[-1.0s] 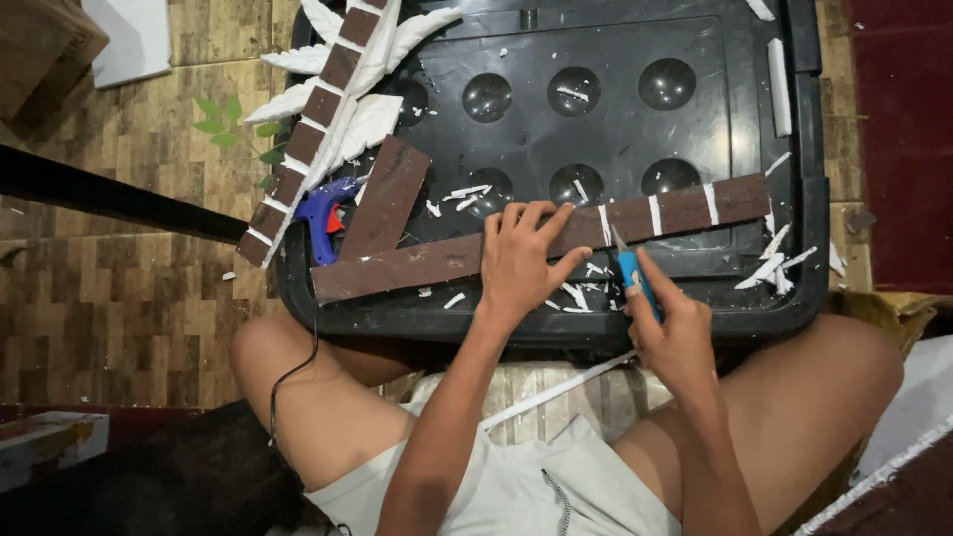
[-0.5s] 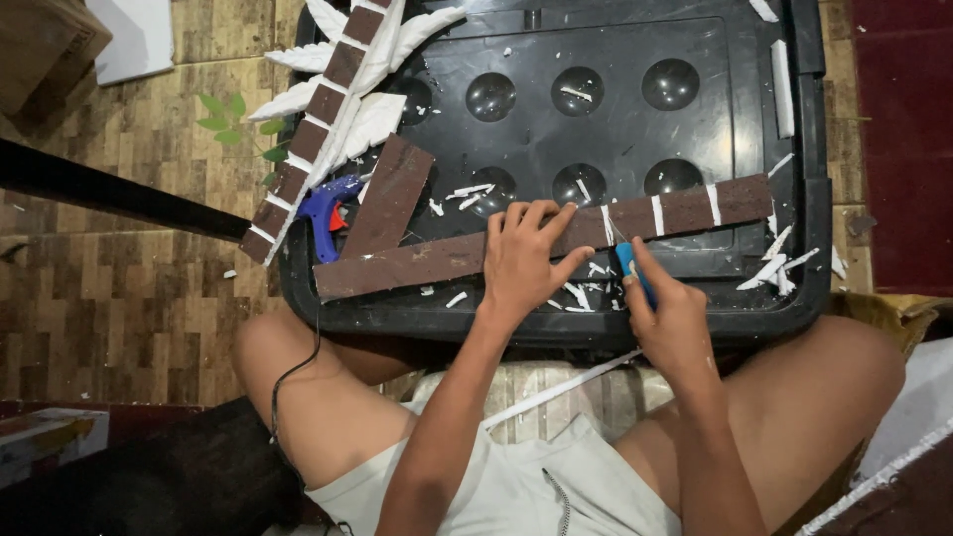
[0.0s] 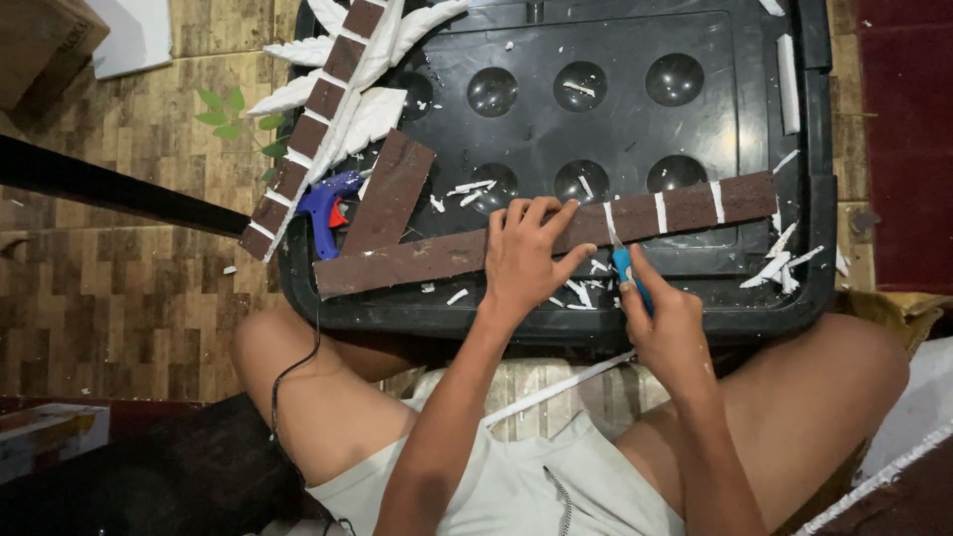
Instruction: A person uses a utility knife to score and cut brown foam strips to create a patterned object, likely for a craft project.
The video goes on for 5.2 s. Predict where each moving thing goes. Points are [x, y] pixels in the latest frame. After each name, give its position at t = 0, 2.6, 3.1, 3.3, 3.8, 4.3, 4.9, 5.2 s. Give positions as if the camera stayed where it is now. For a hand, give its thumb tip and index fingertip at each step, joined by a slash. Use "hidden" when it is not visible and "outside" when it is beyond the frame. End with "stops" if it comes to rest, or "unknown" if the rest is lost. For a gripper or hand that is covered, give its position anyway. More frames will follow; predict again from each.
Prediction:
blue utility knife: [627, 271] hidden hidden hidden outside outside outside [952, 253]
long brown foam strip with a few white grooves: [548, 235] hidden hidden hidden [838, 284] [913, 279] [880, 197] [880, 174]
right hand: [630, 290]/[634, 251] [786, 242]/[781, 239] unknown

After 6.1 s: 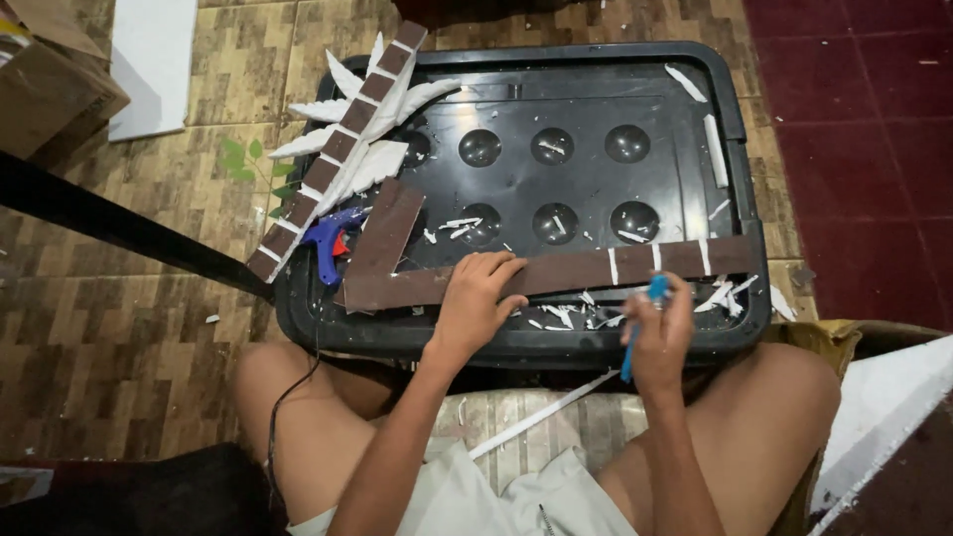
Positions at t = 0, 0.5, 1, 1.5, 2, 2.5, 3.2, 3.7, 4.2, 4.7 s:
blue utility knife: [645, 317] [577, 301] [566, 293] [569, 293] [566, 290] [565, 285] [564, 286] [564, 287] stops
long brown foam strip with a few white grooves: [549, 272] [522, 259] [525, 253] [525, 254] [523, 255] [523, 257] [520, 254] stops
left hand: [527, 302]/[527, 260] [516, 284]/[498, 252] [524, 272]/[515, 237] [523, 276]/[514, 236] [521, 278]/[513, 238] [520, 279]/[513, 241] [517, 277]/[509, 240] stops
right hand: [645, 291]/[648, 278] [571, 273]/[565, 276] [548, 265]/[549, 285] [556, 261]/[553, 282] [552, 258]/[550, 279] [553, 255]/[551, 277] [550, 260]/[551, 280] [549, 261]/[550, 285] stops

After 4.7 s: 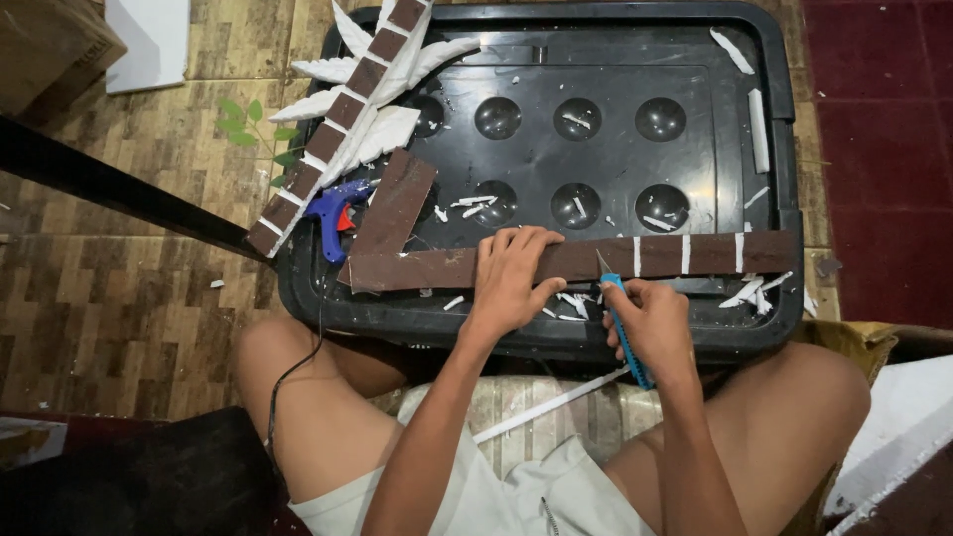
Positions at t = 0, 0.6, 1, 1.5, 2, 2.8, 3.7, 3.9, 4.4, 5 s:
blue utility knife: [621, 319] [622, 328] [624, 341] [632, 304] [617, 296] [622, 310] [623, 338] [627, 348] [628, 308] [621, 310]
right hand: [607, 287]/[605, 312] [607, 295]/[606, 323] [604, 310]/[607, 342] [619, 269]/[614, 294] [606, 259]/[603, 277] [607, 278]/[605, 304] [605, 305]/[605, 333] [606, 319]/[611, 352] [616, 272]/[610, 299] [606, 276]/[603, 307]

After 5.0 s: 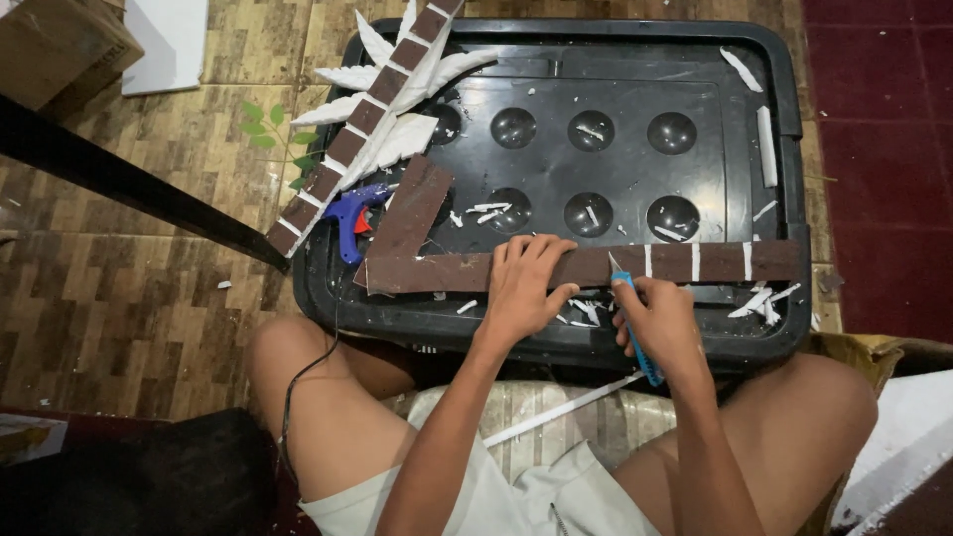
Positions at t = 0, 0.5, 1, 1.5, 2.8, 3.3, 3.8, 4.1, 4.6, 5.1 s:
blue utility knife: [633, 319] [635, 346] [624, 304] [606, 296] [606, 295] [606, 293] [607, 290] [607, 294] [603, 302] [602, 308]
right hand: [618, 285]/[614, 315] [618, 314]/[619, 345] [614, 299]/[619, 312] [595, 290]/[602, 302] [596, 285]/[603, 298] [593, 284]/[600, 303] [598, 279]/[596, 308] [598, 284]/[597, 311] [597, 286]/[593, 314] [596, 293]/[589, 328]

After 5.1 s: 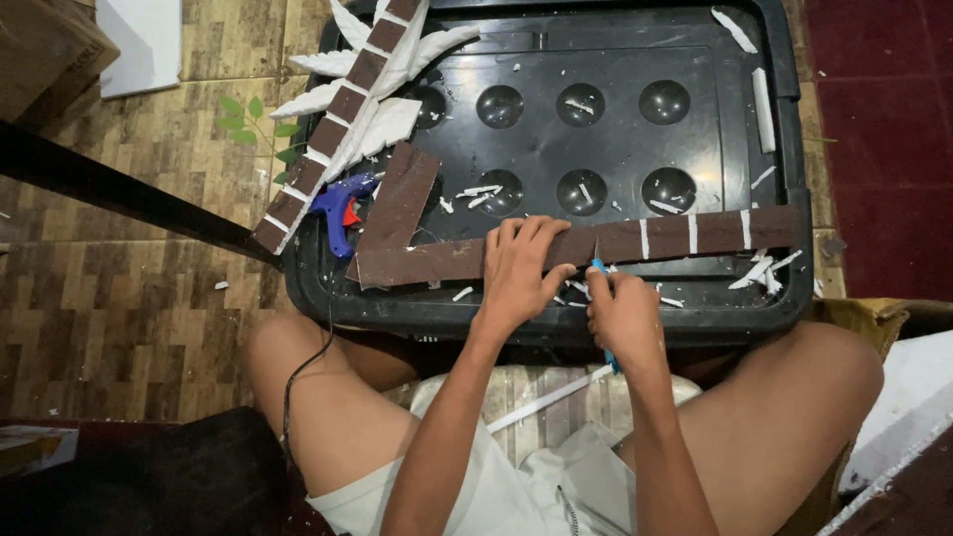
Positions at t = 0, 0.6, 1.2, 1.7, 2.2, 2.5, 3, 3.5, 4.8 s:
blue utility knife: [602, 286] [601, 298] [603, 312] [607, 338] [623, 289] [620, 289] [622, 295] [629, 304] [625, 317]
right hand: [595, 271]/[589, 306] [593, 280]/[587, 314] [592, 290]/[587, 318] [595, 303]/[586, 324] [616, 261]/[602, 268] [612, 260]/[600, 269] [616, 265]/[601, 281] [618, 275]/[609, 300] [617, 286]/[601, 305]

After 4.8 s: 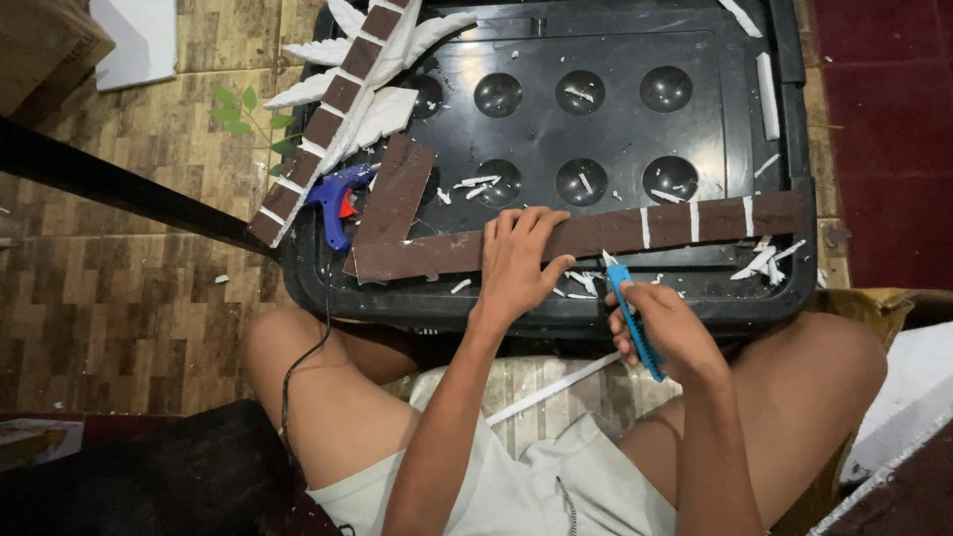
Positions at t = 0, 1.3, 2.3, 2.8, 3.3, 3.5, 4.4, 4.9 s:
blue utility knife: [633, 316] [651, 269] [649, 274] stops
left hand: [570, 261]/[566, 217] [589, 271]/[586, 219] [587, 240]/[583, 236] [576, 228]/[567, 210] [588, 243]/[582, 205] [585, 239]/[582, 208] [588, 242]/[587, 213] [588, 233]/[588, 212]
right hand: [625, 284]/[608, 304] [651, 235]/[638, 229] [647, 239]/[632, 234] stops

